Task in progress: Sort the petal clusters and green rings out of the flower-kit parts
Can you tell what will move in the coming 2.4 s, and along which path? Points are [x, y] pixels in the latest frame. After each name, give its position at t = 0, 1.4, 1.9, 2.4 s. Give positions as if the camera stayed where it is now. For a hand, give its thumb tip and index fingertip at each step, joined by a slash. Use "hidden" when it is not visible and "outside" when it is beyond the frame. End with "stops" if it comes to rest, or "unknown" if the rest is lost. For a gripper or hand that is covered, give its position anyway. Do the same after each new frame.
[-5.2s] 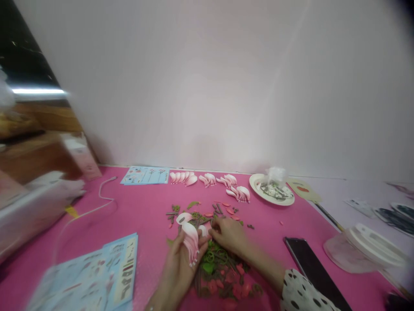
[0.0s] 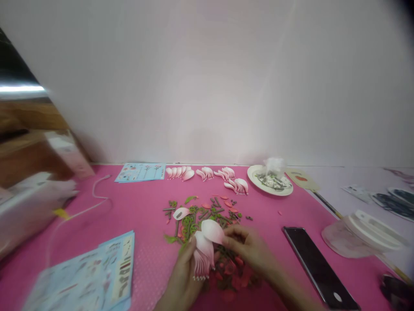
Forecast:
stack of pink-white petals: [202, 254] [205, 254] [200, 248] [198, 245]
pink-white petal: [181, 213] [214, 201] [194, 233] hidden
left hand: [199, 233]/[206, 227] [201, 241]/[205, 232] [197, 238]/[199, 222] [196, 235]/[198, 222]
right hand: [220, 238]/[218, 240] [215, 204]/[216, 206] [210, 239]/[205, 240] [209, 252]/[203, 248]

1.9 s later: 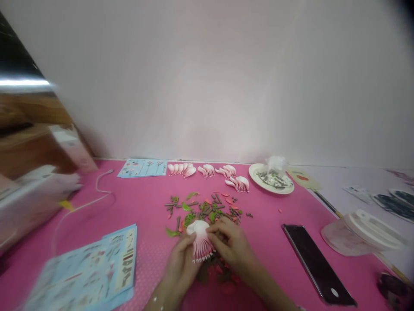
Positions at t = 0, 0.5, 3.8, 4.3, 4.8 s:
stack of pink-white petals: [201, 242] [199, 239] [182, 181] [176, 183] [176, 183]
left hand: [199, 232]/[201, 217] [197, 229]/[199, 217] [180, 174]/[177, 173] [170, 188]/[167, 185] [188, 210]/[187, 198]
right hand: [212, 233]/[206, 234] [211, 246]/[205, 242] unknown

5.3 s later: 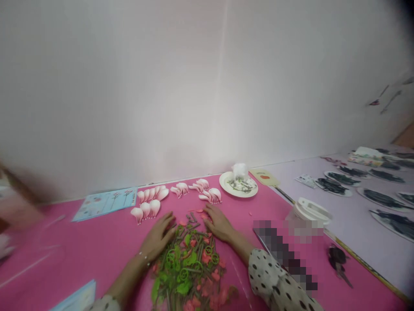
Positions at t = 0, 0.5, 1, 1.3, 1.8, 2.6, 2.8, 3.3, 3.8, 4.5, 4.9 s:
pile of green, brown and pink kit parts: [188, 266] [189, 269] [193, 268] [189, 267] [189, 269] [187, 275] [186, 273] [187, 271] [193, 270] [190, 265] [194, 262]
left hand: [175, 228]/[176, 215] [184, 232]/[186, 219] [180, 276]/[184, 250] [184, 308]/[188, 269] outside/[188, 277] outside/[199, 302] outside/[205, 291] outside/[189, 307] [158, 293]/[169, 287] [185, 300]/[173, 263] [168, 286]/[175, 269]
right hand: [204, 218]/[202, 209] [189, 232]/[182, 222] [209, 267]/[203, 243] [201, 302]/[195, 263] outside/[192, 280] [235, 307]/[223, 293] [226, 293]/[216, 288] outside outside [193, 264]/[190, 264] [202, 258]/[198, 262]

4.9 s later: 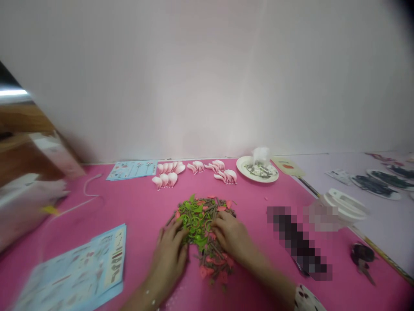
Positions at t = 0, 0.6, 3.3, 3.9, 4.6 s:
left hand: [184, 241]/[190, 230] [187, 240]/[191, 239] unknown
right hand: [215, 226]/[211, 228] [202, 226]/[201, 228] [264, 197]/[268, 197] [218, 206]/[216, 207] [197, 228]/[192, 226]

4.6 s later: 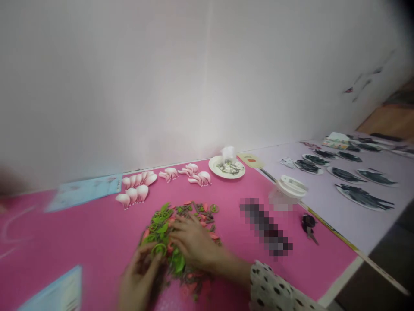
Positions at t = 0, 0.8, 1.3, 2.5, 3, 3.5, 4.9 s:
bright green ring: [159, 251] [166, 246] [150, 239] hidden hidden hidden hidden
green ring: [214, 208] [214, 208] [211, 209] [203, 199] [205, 192] hidden [202, 192]
left hand: [162, 253]/[156, 246] [165, 252]/[165, 239] [149, 243]/[147, 232] [164, 259]/[168, 245] unknown
right hand: [173, 243]/[168, 242] [185, 247]/[178, 244] [212, 210]/[209, 207] [202, 203]/[200, 198] [211, 195]/[207, 187] [203, 201]/[196, 197] [178, 221]/[171, 225]

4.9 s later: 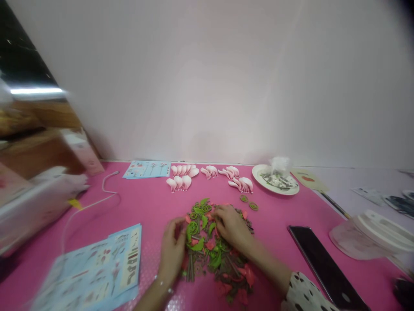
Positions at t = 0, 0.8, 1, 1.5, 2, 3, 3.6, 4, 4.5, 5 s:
green ring: hidden [200, 230] [234, 205] [255, 202] stops
green ring: hidden hidden hidden hidden hidden [229, 227] [257, 199] [263, 207] [262, 207] hidden
left hand: [186, 227]/[186, 220] [192, 236]/[193, 224] [194, 235]/[194, 226] [195, 237]/[197, 230] [195, 237]/[198, 232] [195, 238]/[199, 234] stops
right hand: [218, 219]/[211, 221] [203, 233]/[201, 231] [235, 204]/[235, 204] [258, 204]/[250, 200] [226, 236]/[213, 227] [236, 231]/[233, 225] [257, 196]/[255, 201] [271, 207]/[266, 206] [268, 208]/[265, 206] [256, 196]/[257, 198]

